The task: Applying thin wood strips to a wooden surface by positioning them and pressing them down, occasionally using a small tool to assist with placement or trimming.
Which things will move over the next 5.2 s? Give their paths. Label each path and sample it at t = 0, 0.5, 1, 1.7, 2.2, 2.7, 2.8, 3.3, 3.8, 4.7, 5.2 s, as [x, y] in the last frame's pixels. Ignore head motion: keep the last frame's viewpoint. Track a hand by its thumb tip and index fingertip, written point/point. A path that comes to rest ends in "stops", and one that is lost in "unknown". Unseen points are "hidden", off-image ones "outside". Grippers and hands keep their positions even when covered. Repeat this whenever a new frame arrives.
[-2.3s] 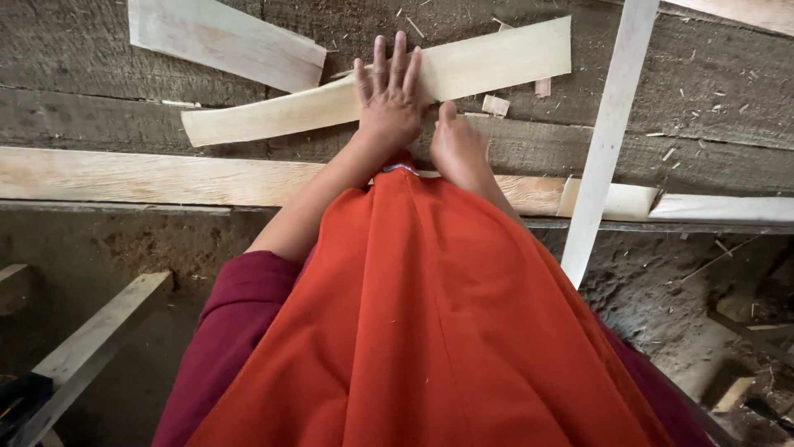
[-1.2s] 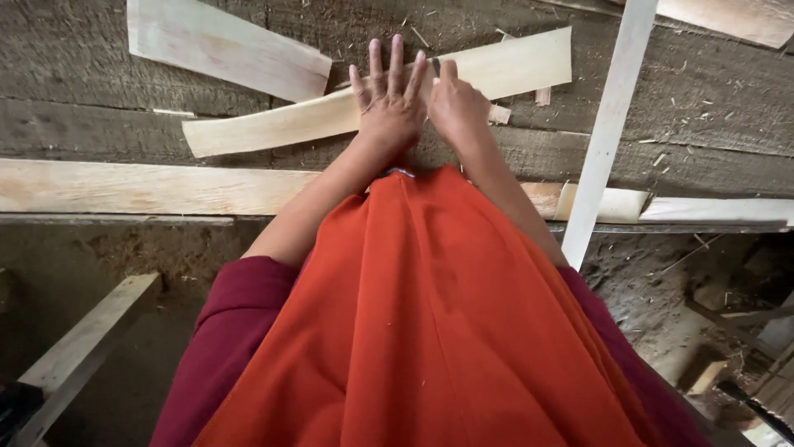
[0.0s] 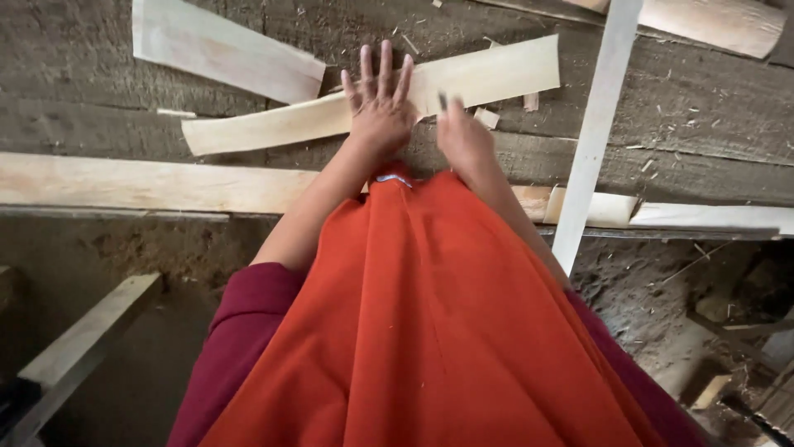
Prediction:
red utility knife: [443, 103] [427, 76] [455, 145] [439, 103] [428, 73] [428, 89] [428, 89] [428, 76] [434, 85] [444, 100] [463, 138]
long cream veneer strip: [337, 113] [336, 114] [335, 114] [332, 114] [331, 114] [330, 117] [329, 116] [329, 116] [326, 117] [307, 120] [313, 116]
left hand: [410, 106]/[408, 56] [416, 105]/[405, 55] [406, 106]/[406, 52] [413, 112]/[404, 55] [419, 106]/[410, 52] [412, 110]/[411, 54] [423, 113]/[410, 55] [409, 106]/[410, 54] [412, 111]/[410, 57] [412, 114]/[415, 68] [432, 131]/[453, 70]
right hand: [444, 112]/[448, 111] [427, 85]/[433, 81] [418, 87]/[433, 82] [432, 130]/[443, 123] [422, 78]/[434, 80] [431, 109]/[437, 98] [436, 107]/[438, 97] [428, 86]/[439, 85] [409, 87]/[429, 80] [443, 112]/[451, 108] [444, 114]/[449, 106]

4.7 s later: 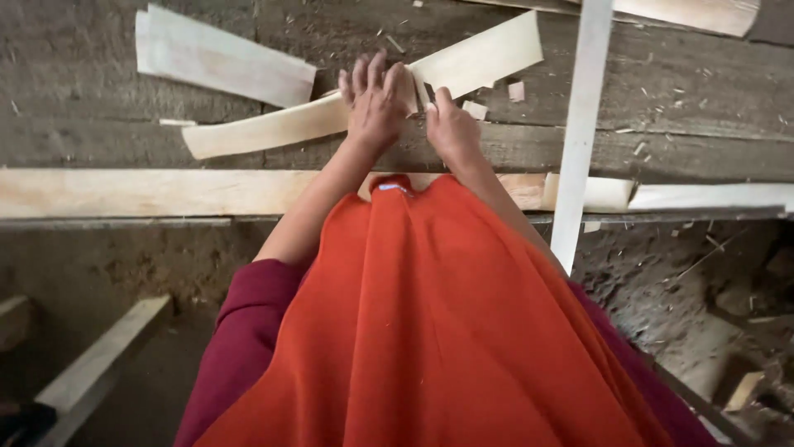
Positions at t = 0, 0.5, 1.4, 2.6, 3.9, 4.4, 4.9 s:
red utility knife: [431, 96] [449, 126] [484, 119] [494, 122] [578, 147] [527, 92] [527, 92]
long cream veneer strip: [300, 123] [304, 115] [335, 113] [451, 53] [525, 31] [509, 48] [569, 39]
short cream veneer piece: [478, 57] [478, 57] [457, 16] [259, 40] stops
long white veneer strip: [583, 127] [583, 127] [583, 127] [583, 127] [642, 125] [528, 154] [515, 157]
left hand: [401, 111]/[400, 67] [420, 123]/[435, 62] [440, 72]/[431, 68] [444, 107]/[457, 85] [518, 97]/[484, 69] [444, 121]/[443, 128] [426, 122]/[441, 143]
right hand: [430, 107]/[438, 103] [428, 104]/[433, 97] [471, 91]/[480, 86] [467, 106]/[477, 94] [556, 93]/[562, 55] [508, 95]/[518, 80] [506, 102]/[497, 99]

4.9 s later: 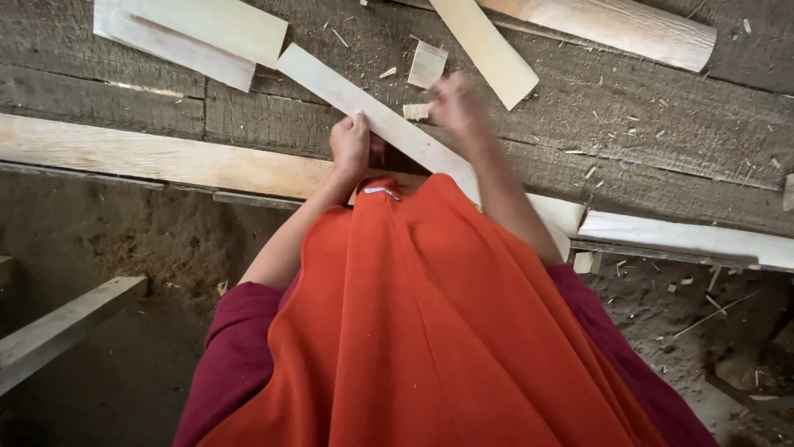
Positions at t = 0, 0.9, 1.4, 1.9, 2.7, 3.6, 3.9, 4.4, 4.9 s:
red utility knife: [463, 96] [459, 94] [452, 71] [480, 67] [509, 218] [714, 235] [763, 237] [793, 230] outside
long cream veneer strip: [481, 43] [481, 43] [481, 43] [432, 40] [471, 161] [755, 193] [777, 178] [772, 150] outside
small veneer scraps: [427, 66] [427, 67] [433, 58] [463, 54] [500, 184] [725, 219] [772, 215] outside hidden
left hand: [358, 113]/[372, 134] [413, 155]/[397, 96] [408, 171]/[398, 96] [411, 165]/[398, 95] [454, 174]/[449, 144] [728, 231]/[722, 219] [782, 210]/[712, 187] [769, 197]/[753, 199] outside
right hand: [439, 103]/[431, 99] [437, 93]/[444, 76] [433, 82]/[441, 62] [479, 78]/[484, 58] [491, 198]/[511, 190] [704, 238]/[725, 214] [756, 239]/[775, 220] [778, 205]/[792, 191] outside

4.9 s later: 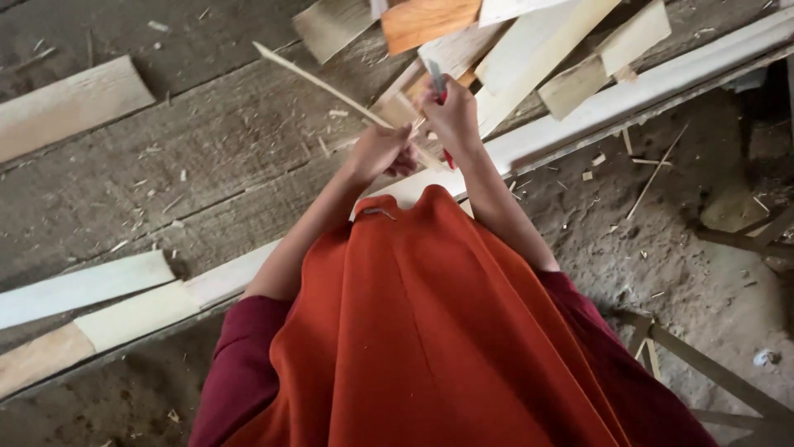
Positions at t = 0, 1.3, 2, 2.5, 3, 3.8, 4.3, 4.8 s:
red utility knife: [442, 109] [407, 116] [334, 85] [382, 103] [427, 90] [415, 107] [366, 152] [339, 179]
long cream veneer strip: [349, 102] [401, 122] stops
grey veneer strip: hidden [330, 58] [236, 113] [236, 113] [236, 113] [236, 113] [236, 113] [231, 132]
orange-brown veneer strip: [432, 20] [432, 20] [470, 55] [414, 66] [451, 74] stops
brown-stained pale veneer strip: hidden hidden outside outside outside [421, 20] [273, 123] [244, 128]
left hand: [412, 123]/[416, 159] [296, 54]/[302, 44] [337, 130]/[295, 86] [261, 115]/[266, 107] [343, 105]/[314, 65] [405, 92]/[408, 65] [262, 123]/[260, 130] [259, 171]/[211, 144]
right hand: [428, 96]/[425, 92] [372, 110]/[366, 95] [334, 91]/[338, 81] [370, 103]/[377, 95] [410, 59]/[417, 52] [397, 80]/[396, 49] [346, 108]/[350, 135] [307, 167]/[316, 162]

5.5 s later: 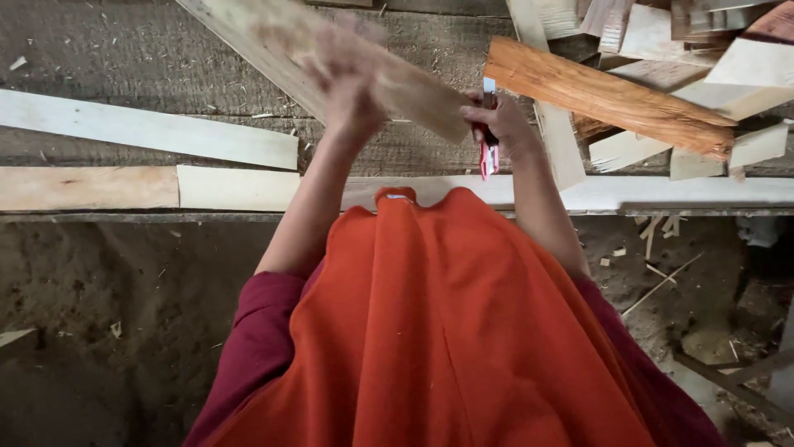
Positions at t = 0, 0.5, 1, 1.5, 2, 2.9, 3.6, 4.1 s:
red utility knife: [489, 128] [511, 98] [441, 119] [443, 74] [442, 77] [449, 114] [448, 81] [453, 93]
grey veneer strip: [254, 52] outside stops
brown-stained pale veneer strip: [341, 62] [325, 89] [324, 86] [317, 86] [316, 85] [319, 80] [316, 87] [314, 86]
left hand: [354, 100]/[356, 44] [401, 103]/[404, 46] [426, 88]/[417, 39] [431, 80]/[422, 39] [429, 76]/[420, 35] [426, 77]/[422, 34] [434, 74]/[424, 41] [432, 71]/[424, 38]
right hand: [460, 114]/[456, 104] [508, 82]/[516, 66] [435, 94]/[432, 102] [441, 86]/[450, 72] [441, 88]/[447, 81] [444, 125]/[455, 117] [446, 78]/[453, 73] [443, 78]/[452, 69]

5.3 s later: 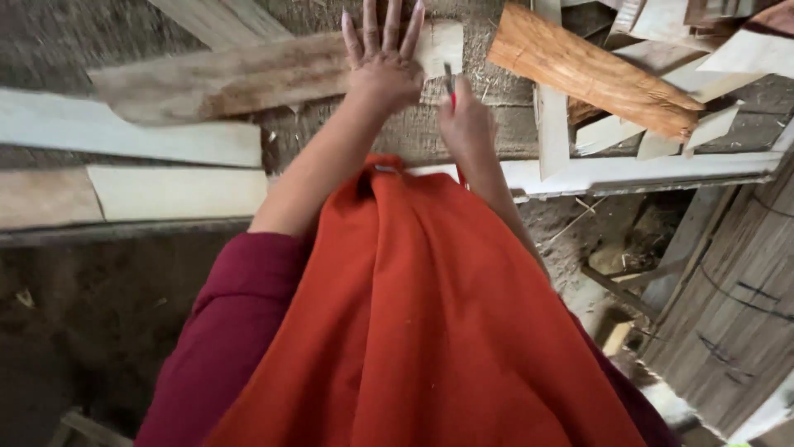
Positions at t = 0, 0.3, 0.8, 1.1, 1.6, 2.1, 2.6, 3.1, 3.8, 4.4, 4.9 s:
red utility knife: [452, 97] [442, 94] [452, 125] [458, 129] [451, 147] [448, 115] [446, 81] [448, 124] [456, 131] [464, 76] [473, 74]
brown-stained pale veneer strip: [275, 73] [278, 71] [281, 70] [285, 70] [285, 65] [290, 64] [290, 67] [286, 67] [289, 64] [278, 62] [265, 10]
left hand: [418, 62]/[415, 6] [433, 55]/[416, 2] [424, 57]/[414, 6] [416, 59]/[416, 1] [436, 64]/[416, 3] [434, 65]/[417, 2] [422, 66]/outside [431, 53]/outside [424, 64]/outside [420, 63]/[424, 1] [404, 41]/outside
right hand: [448, 97]/[450, 91] [438, 53]/[444, 38] [434, 55]/[441, 39] [436, 73]/[441, 48] [444, 92]/[441, 79] [443, 103]/[444, 91] [446, 93]/[448, 83] [434, 49]/[444, 31] [436, 59]/[443, 53] [462, 75]/[465, 68] [457, 53]/[463, 34]

